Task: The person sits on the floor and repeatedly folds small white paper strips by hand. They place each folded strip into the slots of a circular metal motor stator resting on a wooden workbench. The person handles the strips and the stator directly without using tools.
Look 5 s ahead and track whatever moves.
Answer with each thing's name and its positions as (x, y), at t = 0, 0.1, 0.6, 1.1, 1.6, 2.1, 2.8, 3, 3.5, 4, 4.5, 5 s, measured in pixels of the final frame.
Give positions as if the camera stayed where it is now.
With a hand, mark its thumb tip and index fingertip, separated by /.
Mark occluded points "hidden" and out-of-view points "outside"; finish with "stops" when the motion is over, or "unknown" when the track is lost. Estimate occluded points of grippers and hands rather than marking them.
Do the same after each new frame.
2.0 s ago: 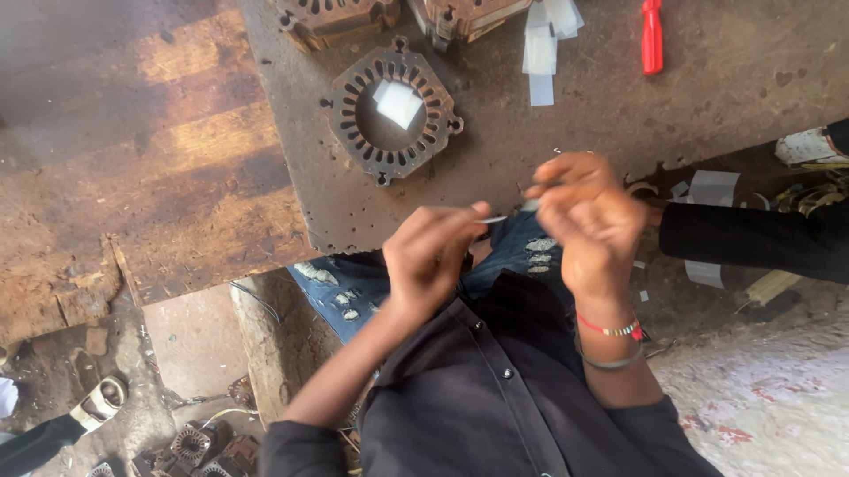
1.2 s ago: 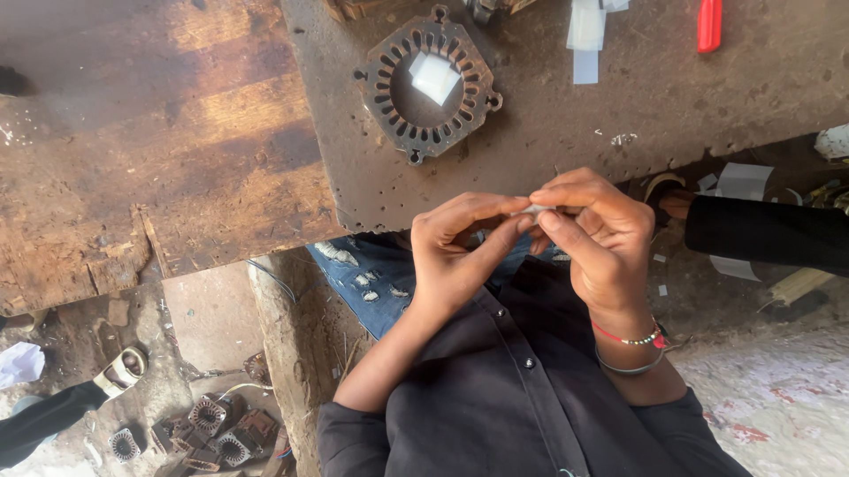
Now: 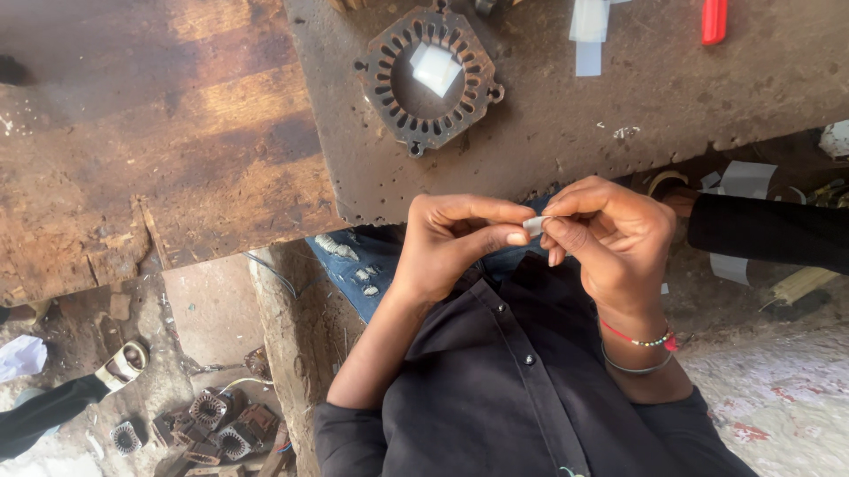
small folded white template strip: (539, 224) (537, 222) (544, 210) (601, 134) (631, 111) (631, 127) (558, 199) (558, 202) (549, 210) (540, 230) (542, 220) (559, 173)
white paper strip: (532, 225) (532, 223) (537, 213) (468, 124) hidden hidden hidden hidden hidden hidden hidden hidden
white paper strip: (588, 60) (588, 60) (588, 60) (588, 60) (588, 60) (545, 182) (544, 204) (547, 205) (544, 215) (535, 234) (537, 224) (528, 179)
left hand: (519, 234)/(524, 211) (518, 234)/(521, 213) (518, 226)/(516, 210) (450, 146)/(459, 145) (499, 122)/(524, 79) (528, 220)/(557, 184) (529, 214)/(537, 186) (527, 217)/(535, 190) (524, 222)/(530, 200) (520, 237)/(528, 211) (517, 229)/(519, 212) (490, 194)/(490, 179)
right hand: (551, 216)/(553, 211) (548, 218)/(549, 214) (548, 217)/(539, 214) (606, 137)/(608, 132) (634, 114)/(642, 108) (634, 126)/(644, 125) (550, 210)/(559, 185) (556, 210)/(561, 187) (559, 203)/(558, 187) (557, 222)/(559, 217) (552, 220)/(541, 214) (573, 178)/(576, 170)

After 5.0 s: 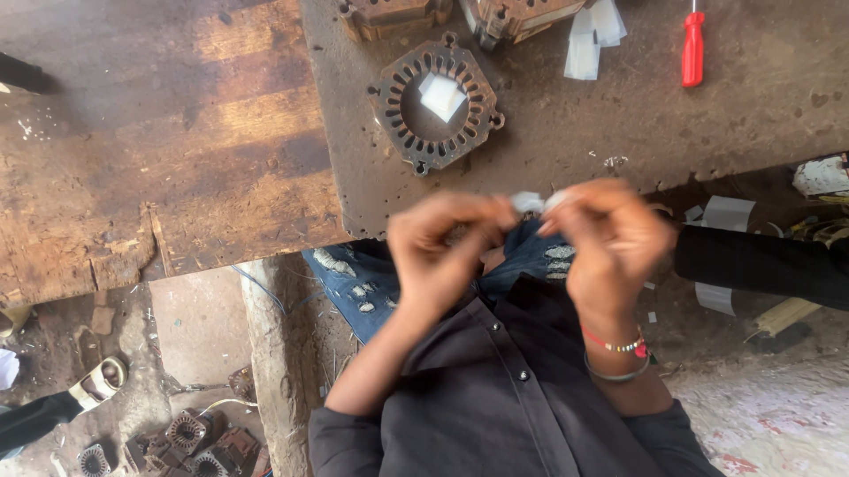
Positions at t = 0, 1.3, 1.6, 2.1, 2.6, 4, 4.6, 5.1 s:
small folded white template strip: (553, 201) (557, 211) (543, 221) (538, 229) (544, 231) (544, 240) (596, 158) (603, 127)
white paper strip: hidden (518, 207) (528, 223) (530, 229) (536, 233) (540, 240) (478, 138) hidden
left hand: (490, 218)/(491, 204) (502, 216)/(504, 192) (522, 237)/(524, 210) (520, 236)/(522, 212) (519, 238)/(524, 217) (524, 243)/(522, 232) (447, 150)/(458, 143) (446, 131)/(471, 101)
right hand: (565, 206)/(568, 200) (572, 204)/(578, 206) (540, 228)/(545, 207) (550, 224)/(549, 217) (552, 228)/(547, 221) (557, 238)/(547, 233) (609, 162)/(609, 158) (616, 124)/(615, 102)

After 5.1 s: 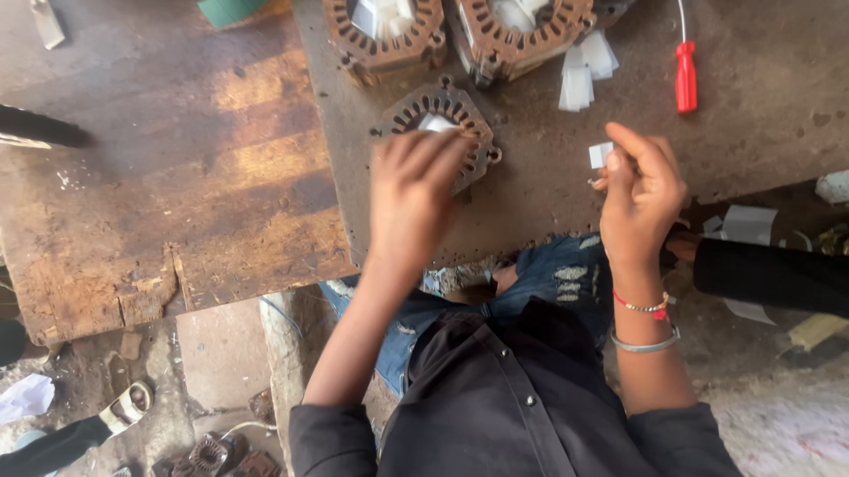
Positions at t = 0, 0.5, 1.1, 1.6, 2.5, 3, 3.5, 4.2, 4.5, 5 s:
small folded white template strip: (601, 155) (621, 159) (584, 216) (554, 235) (540, 256) (543, 247) (581, 181) (623, 167) (605, 178) (539, 231)
white paper strip: hidden (587, 117) (552, 229) (546, 237) (534, 256) (537, 250) (459, 167) hidden hidden hidden
white paper strip: hidden hidden (570, 122) (570, 122) (570, 122) (570, 122) (570, 122) (581, 119) (530, 225) (527, 234)
left hand: (445, 167)/(467, 138) (561, 182)/(573, 142) (526, 248)/(543, 224) (535, 246)/(537, 224) (525, 269)/(528, 249) (522, 265)/(523, 250) (443, 187)/(454, 175) (557, 165)/(581, 121) (519, 258)/(531, 229) (518, 245)/(514, 223)
right hand: (613, 152)/(611, 131) (635, 154)/(634, 146) (597, 214)/(600, 207) (560, 235)/(558, 221) (549, 254)/(550, 250) (548, 252)/(544, 251) (586, 185)/(589, 183) (623, 175)/(637, 160) (609, 181)/(615, 179) (542, 237)/(545, 216)

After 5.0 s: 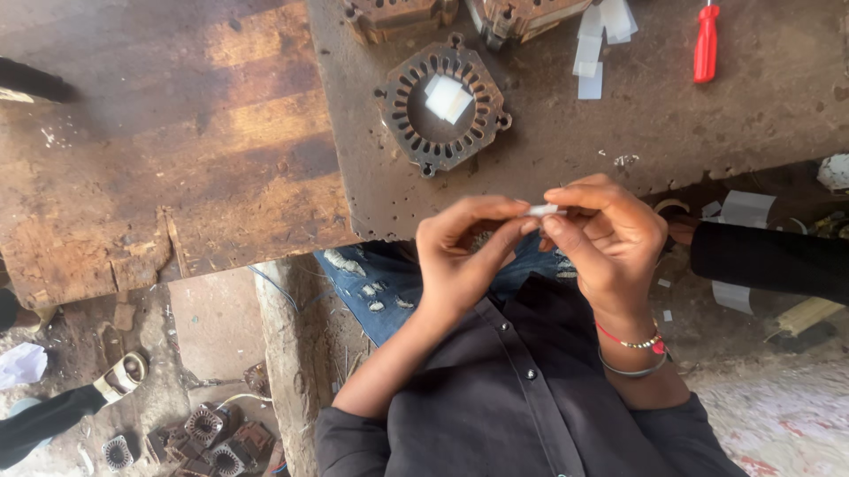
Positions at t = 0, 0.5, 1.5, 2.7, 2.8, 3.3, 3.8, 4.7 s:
small folded white template strip: (548, 209) (548, 222) (542, 240) (619, 134) (618, 142) (636, 151) (574, 210) (559, 206)
white paper strip: (537, 211) (542, 224) (532, 238) (456, 83) (456, 89) hidden hidden hidden
white paper strip: (590, 82) (590, 82) (590, 82) (590, 82) (590, 82) (584, 96) (554, 204) (543, 197)
left hand: (525, 223)/(522, 201) (524, 234)/(529, 215) (511, 242)/(508, 225) (446, 117)/(459, 98) (437, 120)/(460, 91) (592, 174)/(600, 115) (523, 231)/(539, 215) (533, 218)/(537, 192)
right hand: (550, 215)/(555, 194) (555, 219)/(555, 207) (570, 232)/(538, 230) (621, 141)/(628, 141) (620, 146)/(627, 146) (640, 154)/(645, 164) (590, 206)/(591, 202) (558, 211)/(561, 188)

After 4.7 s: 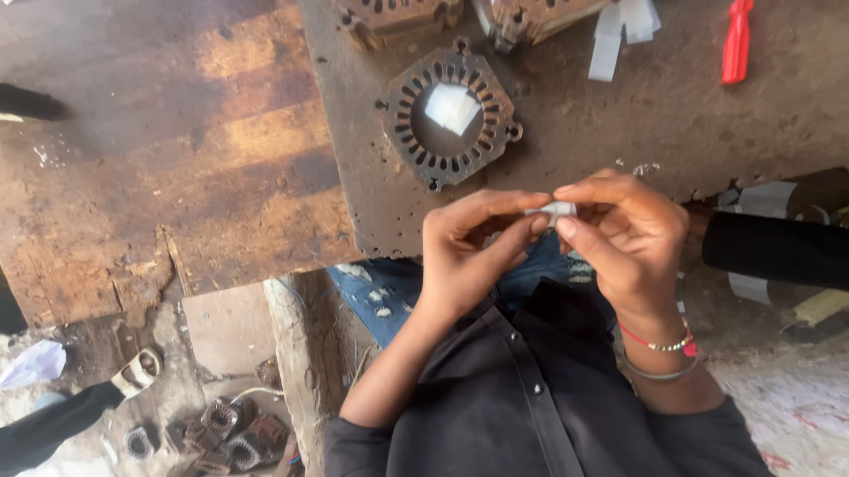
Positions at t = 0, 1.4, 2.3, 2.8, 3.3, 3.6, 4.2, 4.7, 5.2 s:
small folded white template strip: (564, 209) (564, 223) (552, 229) (545, 226) (548, 213) (662, 116) (646, 129) (640, 138) (595, 184)
white paper strip: (547, 212) (549, 226) (543, 229) (540, 228) (537, 213) (451, 77) hidden hidden hidden
white paper strip: (604, 60) (604, 60) (604, 60) (604, 60) (604, 60) (604, 60) (604, 60) (569, 127) (521, 220)
left hand: (536, 223)/(540, 193) (535, 236)/(538, 210) (525, 232)/(527, 210) (526, 239)/(530, 224) (506, 233)/(513, 225) (428, 97)/(445, 86) (538, 151)/(571, 92) (574, 217)/(565, 141) (502, 219)/(501, 187)
right hand: (563, 215)/(566, 190) (568, 225)/(568, 216) (586, 230)/(559, 220) (546, 224)/(549, 224) (566, 210)/(571, 212) (669, 118)/(679, 112) (655, 134)/(665, 127) (647, 142)/(656, 134) (611, 184)/(619, 179)

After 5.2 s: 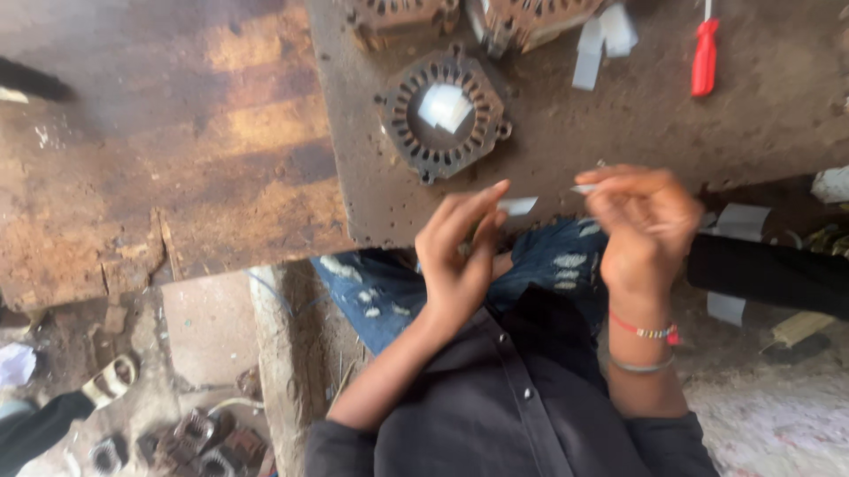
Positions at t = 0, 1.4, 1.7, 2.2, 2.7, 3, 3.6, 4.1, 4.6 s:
small folded white template strip: (585, 188) (555, 211) (556, 222) (539, 236) (544, 255) (547, 252) (553, 229) (628, 172) (622, 165)
white paper strip: (517, 207) (537, 197) (545, 215) (526, 232) (534, 249) (535, 243) (545, 222) (504, 169) (465, 118)
left hand: (498, 218)/(499, 186) (531, 225)/(532, 204) (526, 237)/(531, 216) (522, 248)/(524, 220) (527, 269)/(526, 251) (518, 257)/(517, 239) (530, 242)/(532, 231) (527, 196)/(520, 153) (445, 148)/(458, 131)
right hand: (600, 189)/(607, 184) (556, 210)/(557, 204) (552, 226)/(552, 212) (547, 240)/(548, 233) (551, 259)/(547, 248) (573, 242)/(543, 245) (562, 228)/(559, 221) (640, 170)/(628, 171) (638, 152)/(638, 150)

